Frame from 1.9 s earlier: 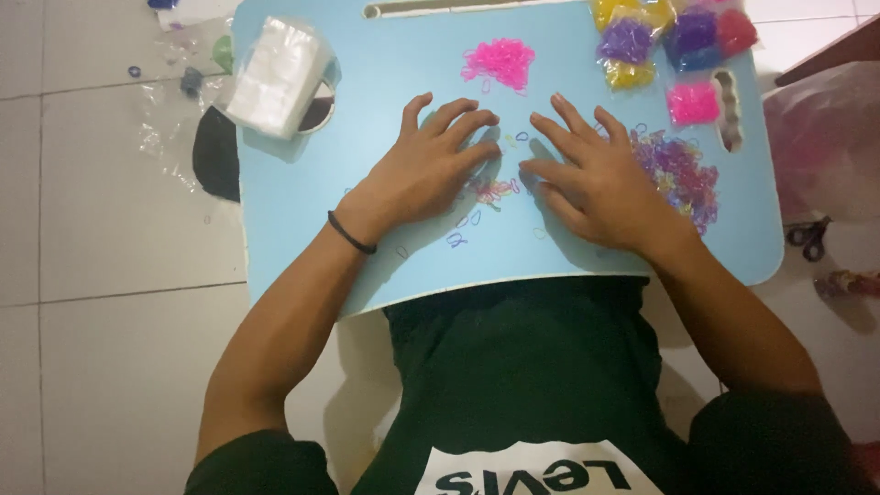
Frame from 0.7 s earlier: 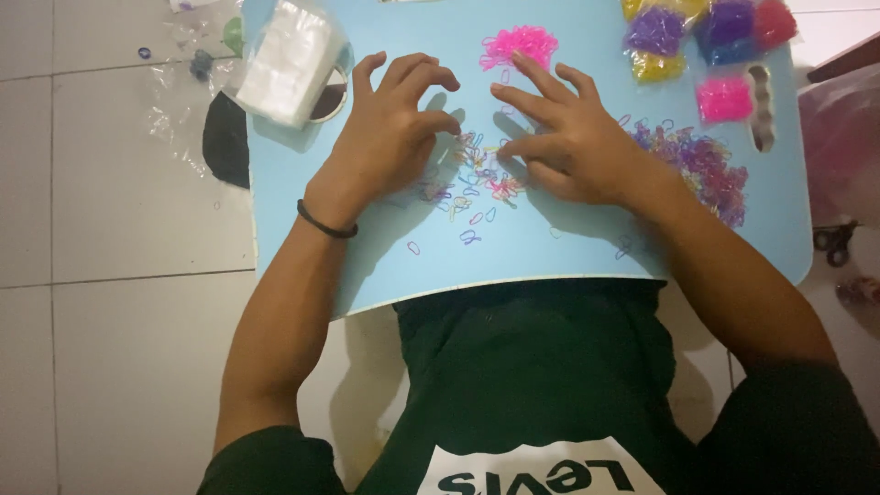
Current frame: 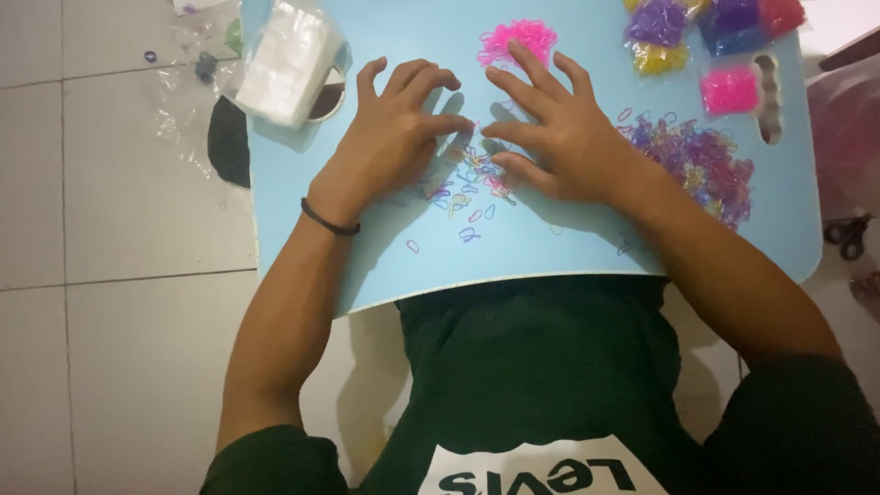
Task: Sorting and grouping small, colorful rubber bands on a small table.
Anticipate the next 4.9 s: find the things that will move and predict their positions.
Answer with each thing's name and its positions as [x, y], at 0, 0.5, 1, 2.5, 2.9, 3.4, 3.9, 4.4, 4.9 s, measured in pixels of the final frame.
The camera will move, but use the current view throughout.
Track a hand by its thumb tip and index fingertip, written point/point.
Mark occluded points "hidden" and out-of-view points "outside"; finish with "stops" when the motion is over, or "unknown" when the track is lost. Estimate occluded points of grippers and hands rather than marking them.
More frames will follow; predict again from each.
small cluster of mixed rubber bands: [472, 175] [472, 175] [472, 175] [500, 176] [502, 179] [503, 180] [496, 180] [488, 165] [472, 170]
left hand: [434, 137]/[464, 129] [414, 125]/[456, 117] [414, 121]/[452, 111] [443, 175]/[480, 174] [467, 177]/[500, 174] [475, 176]/[504, 170] [459, 162]/[492, 162] [453, 170]/[483, 171] [441, 162]/[474, 153]
right hand: [497, 155]/[485, 135] [509, 135]/[502, 105] [519, 119]/[511, 74] [541, 134]/[522, 129] [541, 178]/[525, 173] [556, 180]/[528, 175] [544, 189]/[507, 185] [536, 187]/[508, 185] [492, 185]/[483, 182]

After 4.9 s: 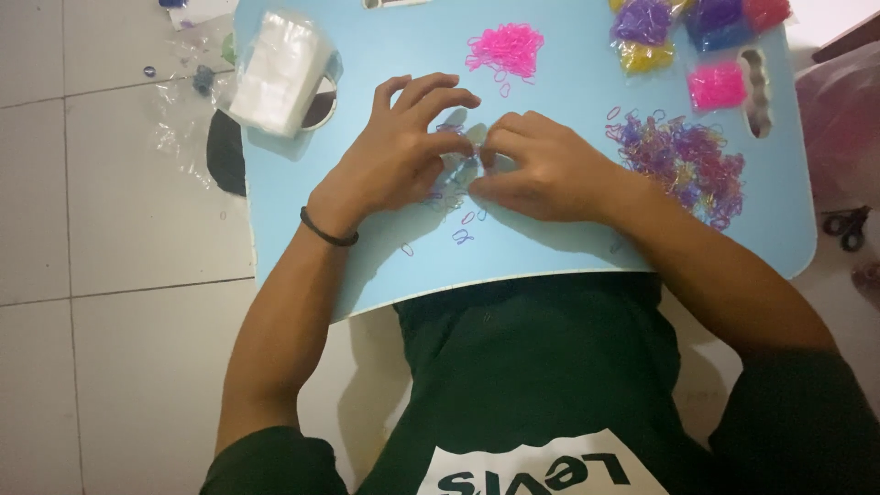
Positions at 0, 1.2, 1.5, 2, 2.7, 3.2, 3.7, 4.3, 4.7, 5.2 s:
small cluster of mixed rubber bands: [462, 172] [462, 182] [462, 182] [462, 182] [462, 182] [494, 192] [499, 196] [491, 190] stops
left hand: [436, 166]/[467, 155] [440, 150]/[462, 150] [448, 152]/[468, 146] [434, 148]/[456, 136] [436, 141]/[459, 133] [473, 185]/[502, 182] [475, 185]/[505, 189] [478, 185]/[509, 196] [487, 210]/[515, 216] [484, 201]/[509, 208]
right hand: [486, 187]/[477, 184] [547, 134]/[542, 128] [484, 182]/[492, 166] [510, 151]/[512, 149] [537, 49]/[532, 46] [533, 189]/[528, 183] [545, 204]/[531, 198] [532, 234]/[521, 224] [535, 238]/[525, 230] [533, 228]/[528, 218]

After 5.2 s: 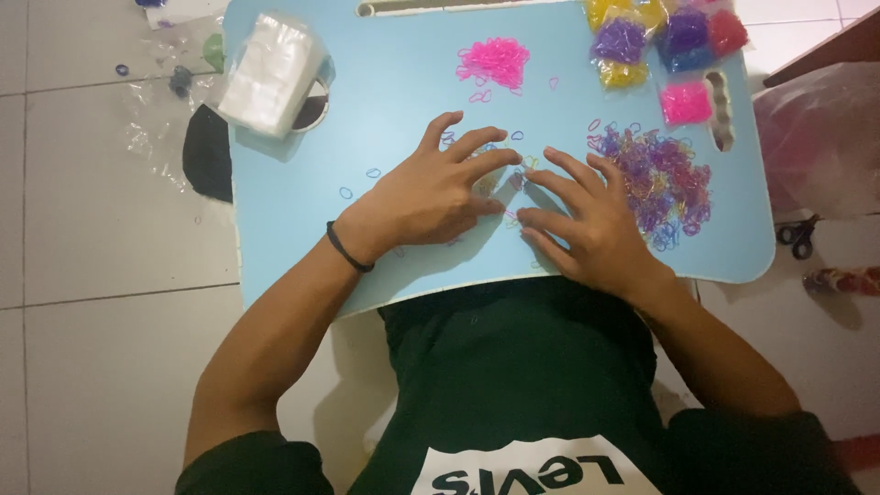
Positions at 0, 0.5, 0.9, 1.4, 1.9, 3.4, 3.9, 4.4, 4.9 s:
small cluster of mixed rubber bands: [514, 184] [514, 184] [514, 184] [514, 184] [408, 190] [393, 207] [393, 207] [393, 207] [419, 212]
left hand: [474, 201]/[499, 208] [461, 187]/[497, 190] [403, 130]/[444, 103] [376, 112]/[415, 65] [380, 111]/[415, 64] [416, 158]/[435, 109] [407, 136]/[428, 89] [396, 118]/[415, 77] [385, 110]/[405, 64]
right hand: [523, 228]/[518, 218] [498, 203]/[514, 200] [524, 77]/[522, 79] [510, 155]/[483, 126] [478, 225]/[456, 162] [473, 207]/[461, 189] [433, 158]/[430, 151] [503, 70]/[489, 63] [437, 244]/[412, 191]

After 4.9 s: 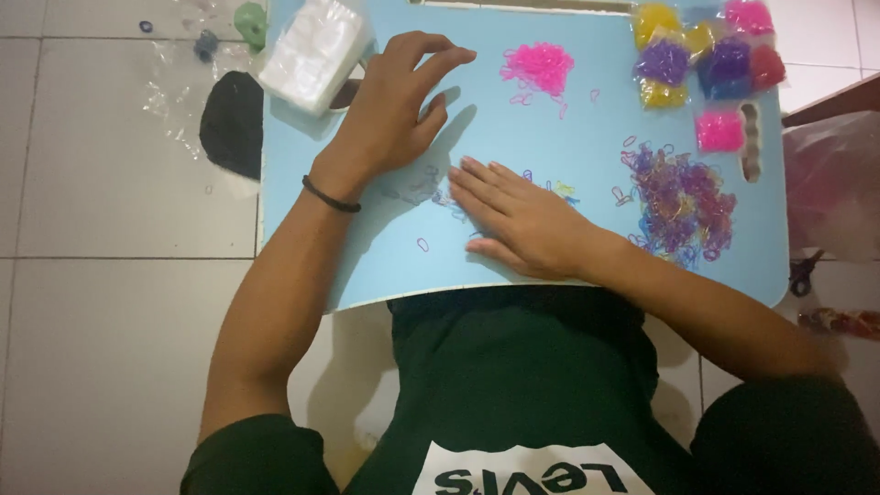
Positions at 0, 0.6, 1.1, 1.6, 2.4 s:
left hand: [438, 101]/[471, 59] [468, 179]/[515, 126] [444, 110]/[478, 61] [430, 93]/[451, 43] [363, 16]/outside
right hand: [469, 242]/[451, 186] [509, 235]/[487, 210] [531, 105]/[526, 101] [459, 228]/[434, 190] [461, 240]/[468, 168]

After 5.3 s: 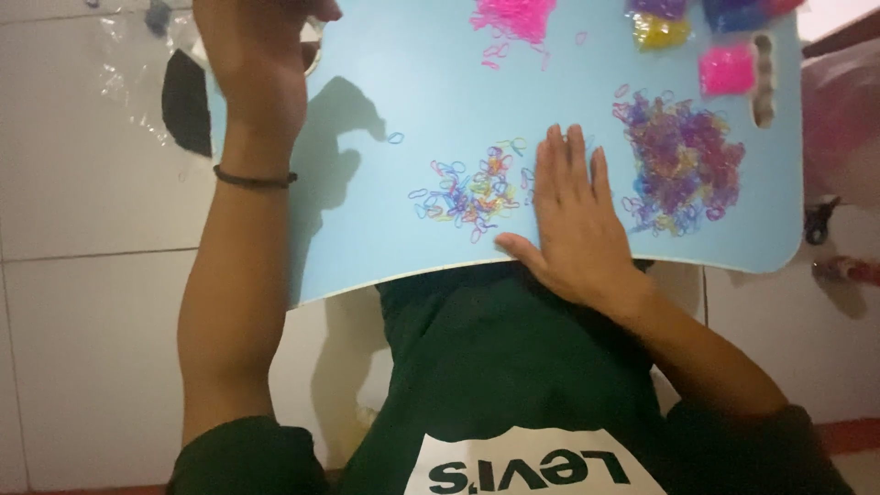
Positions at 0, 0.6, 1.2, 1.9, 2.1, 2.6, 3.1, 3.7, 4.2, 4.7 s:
large pile of multicolored rubber bands: [681, 162] [681, 162] [681, 162] [681, 162] [681, 162] [674, 154] [674, 163] [645, 155] [583, 163] [409, 152]
small cluster of mixed rubber bands: [470, 190] [417, 184] [494, 174] [606, 161] [606, 161] [617, 149] hidden hidden hidden hidden
right hand: [501, 235]/[542, 145] [386, 197]/[386, 109] [501, 170]/[484, 131] [769, 194]/[747, 132] [773, 193]/[748, 126] [710, 184]/[719, 122] [634, 204]/[694, 118] [577, 214]/[657, 91] [546, 210]/[565, 104] [391, 192]/[378, 125]

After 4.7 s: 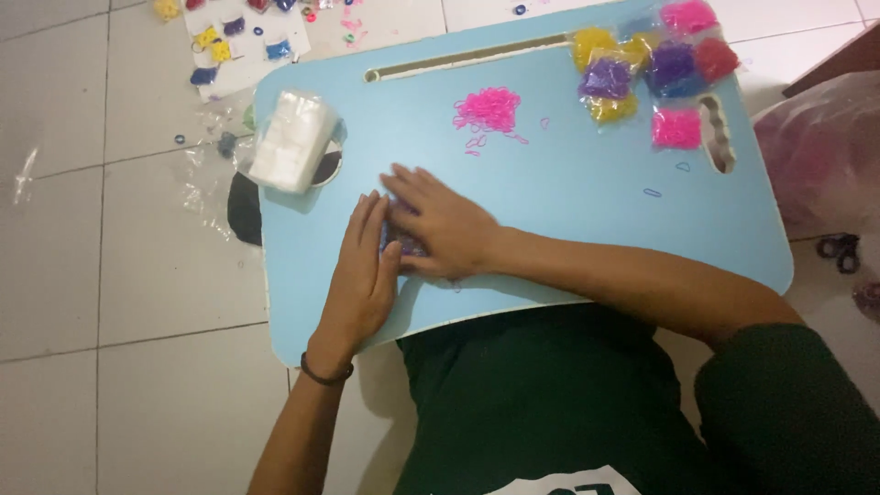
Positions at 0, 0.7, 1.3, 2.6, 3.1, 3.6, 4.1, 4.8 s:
large pile of multicolored rubber bands: [406, 231] [421, 228] [413, 230] [402, 224] [382, 219] [378, 227] [374, 212] [397, 199]
left hand: [394, 241]/[388, 196] [386, 236]/[381, 189] [380, 238]/[374, 189] [431, 249]/[421, 193] [429, 249]/[445, 219] [423, 252]/[433, 233] [422, 262]/[430, 238] [446, 263]/[412, 199]
right hand: [396, 266]/[381, 212] [630, 221]/[619, 180] [470, 247]/[462, 182] [419, 127]/[445, 182] [432, 134]/[433, 163] [465, 279]/[449, 263] [510, 202]/[502, 192] [524, 219]/[514, 206]

